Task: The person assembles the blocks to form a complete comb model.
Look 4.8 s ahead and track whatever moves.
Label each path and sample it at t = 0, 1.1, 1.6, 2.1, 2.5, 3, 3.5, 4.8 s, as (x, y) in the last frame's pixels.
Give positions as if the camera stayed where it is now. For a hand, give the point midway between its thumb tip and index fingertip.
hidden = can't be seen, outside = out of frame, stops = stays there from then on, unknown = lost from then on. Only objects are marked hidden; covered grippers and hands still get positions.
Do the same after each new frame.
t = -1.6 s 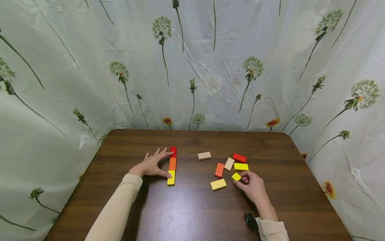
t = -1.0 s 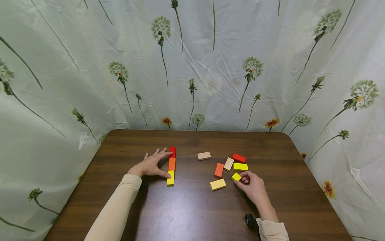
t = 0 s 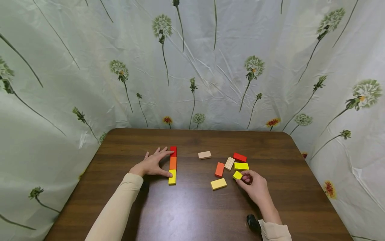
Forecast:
small yellow square block: (238, 175) (188, 194) (179, 191) (175, 190) stops
right hand: (238, 180) (188, 197) (178, 194) (174, 192) (172, 189) stops

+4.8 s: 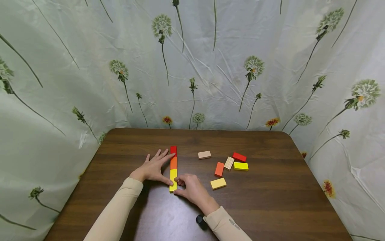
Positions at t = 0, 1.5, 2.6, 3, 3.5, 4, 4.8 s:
pale yellow rectangular block: (218, 183) (219, 183) (220, 182) (220, 182) (215, 186) (196, 194) (177, 203)
right hand: (172, 188) (218, 184) (220, 185) (221, 187) (215, 191) (196, 198) (176, 206)

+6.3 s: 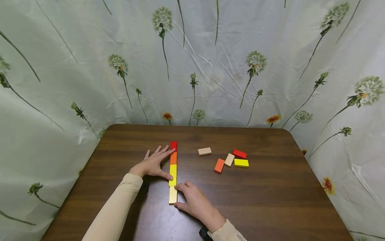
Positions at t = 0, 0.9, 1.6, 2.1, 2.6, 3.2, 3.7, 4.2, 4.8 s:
right hand: (173, 199) (171, 199) (173, 194) (199, 161) (205, 157) (203, 157) stops

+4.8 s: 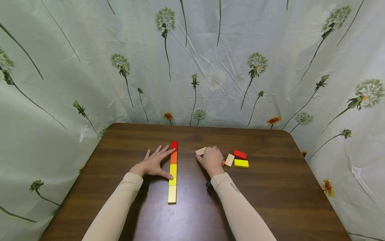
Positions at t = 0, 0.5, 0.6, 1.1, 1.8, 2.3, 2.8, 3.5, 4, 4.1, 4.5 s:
tan wooden block: (202, 151) (202, 151) (202, 152) (200, 158) (188, 178) (178, 199) (176, 207) (174, 215) stops
right hand: (201, 157) (203, 156) (203, 157) (200, 163) (189, 182) (179, 202) (178, 209) (176, 218) (175, 215) stops

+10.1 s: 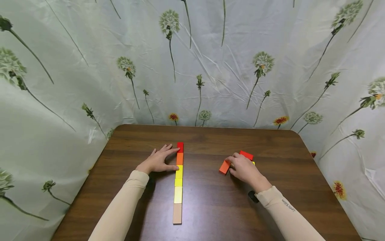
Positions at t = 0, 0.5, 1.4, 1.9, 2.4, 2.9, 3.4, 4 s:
orange rectangular block: (225, 167) (223, 166) (218, 166) (216, 161) (209, 153) (200, 148) (196, 146) (193, 145)
right hand: (227, 166) (225, 166) (222, 165) (219, 163) (211, 156) (204, 150) (199, 147) (195, 146)

